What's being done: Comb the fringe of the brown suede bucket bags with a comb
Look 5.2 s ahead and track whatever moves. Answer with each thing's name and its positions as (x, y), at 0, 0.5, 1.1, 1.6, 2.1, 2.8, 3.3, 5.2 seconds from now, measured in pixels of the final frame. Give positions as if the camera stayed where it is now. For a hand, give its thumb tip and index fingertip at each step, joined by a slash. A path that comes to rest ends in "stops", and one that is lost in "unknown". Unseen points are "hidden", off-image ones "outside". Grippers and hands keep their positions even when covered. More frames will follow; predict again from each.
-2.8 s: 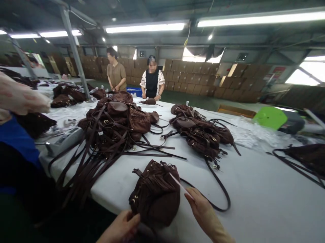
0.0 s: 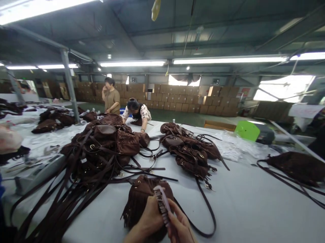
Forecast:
brown suede fringed bucket bag: hidden (145, 207) (142, 205) (141, 208) (147, 211) (145, 211) (144, 212) (129, 202)
pale pink plastic comb: (164, 204) (168, 225) (194, 223) (161, 214) (170, 196) (179, 237) (182, 232) (155, 199)
right hand: (169, 207)/(164, 200) (172, 232)/(171, 225) (199, 234)/(199, 223) (162, 202)/(160, 192) (172, 197)/(167, 189) (183, 242)/(179, 239) (190, 241)/(187, 236) (154, 194)/(156, 212)

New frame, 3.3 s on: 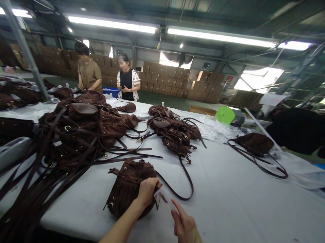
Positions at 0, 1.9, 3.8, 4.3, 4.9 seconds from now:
brown suede fringed bucket bag: (131, 189) (108, 190) (108, 190) (120, 195) (126, 195)
pale pink plastic comb: (167, 200) (142, 177) hidden (151, 188) (163, 193)
left hand: (157, 183)/(158, 184) (131, 148)/(129, 142) (160, 173)/(161, 160) (148, 183)/(151, 179) outside/(174, 238)
right hand: (173, 207)/(170, 202) (142, 173)/(144, 188) unknown

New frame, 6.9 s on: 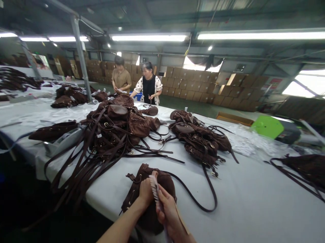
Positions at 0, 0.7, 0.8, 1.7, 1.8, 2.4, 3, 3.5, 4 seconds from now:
brown suede fringed bucket bag: (148, 199) (151, 196) (150, 191) (142, 196) (142, 196) (152, 195) (156, 194) (160, 193) (160, 196)
pale pink plastic comb: (156, 194) (166, 216) (166, 215) (159, 204) (153, 189) (156, 197) (178, 198) (170, 200) (166, 190)
left hand: (155, 180)/(157, 176) (154, 180)/(156, 176) (151, 176)/(152, 172) (171, 164)/(171, 166) (161, 150)/(163, 145) (154, 177)/(154, 176) (165, 223)/(175, 209) (153, 194)/(144, 192) (141, 191)/(145, 195)
right hand: (159, 185)/(154, 182) (171, 219)/(163, 214) unknown

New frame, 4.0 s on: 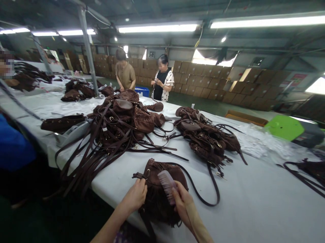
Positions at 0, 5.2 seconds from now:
brown suede fringed bucket bag: (162, 192) (151, 212)
left hand: (144, 186)/(147, 189) (149, 192)/(155, 168)

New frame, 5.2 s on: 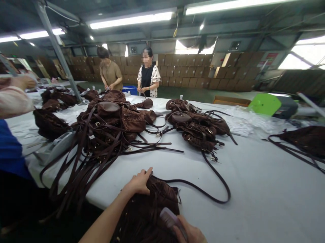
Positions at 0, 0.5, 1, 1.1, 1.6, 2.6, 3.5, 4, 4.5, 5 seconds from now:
brown suede fringed bucket bag: (150, 213) (156, 210) (153, 211) (153, 211) (143, 210) (144, 213) (143, 209) (148, 223) (144, 213) (151, 211)
pale pink plastic comb: hidden hidden (181, 199) (183, 184) (170, 208) (155, 196) (158, 184) (160, 176) (161, 216) (163, 221)
left hand: (147, 192)/(151, 166) (157, 178)/(163, 170) (156, 158)/(157, 161) (160, 162)/(161, 165) (168, 161)/(169, 162) (154, 172)/(155, 174) (161, 163)/(159, 162) (156, 169)/(156, 175) (129, 152)/(129, 154) (172, 195)/(159, 190)

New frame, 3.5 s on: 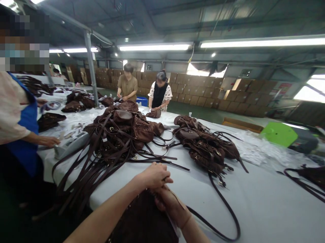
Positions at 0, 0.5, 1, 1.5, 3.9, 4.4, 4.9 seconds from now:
brown suede fringed bucket bag: (147, 221) (148, 241) (145, 228) (152, 228) (152, 223) (159, 217) (160, 211)
pale pink plastic comb: (165, 198) (169, 189) (162, 236) (164, 242) (174, 213) (210, 218) (190, 199)
left hand: (169, 177)/(167, 176) (162, 183)/(161, 190) (138, 160)/(137, 162) (175, 215)/(162, 206) (175, 192)/(177, 196) (169, 183)/(168, 183) (170, 183)/(171, 186)

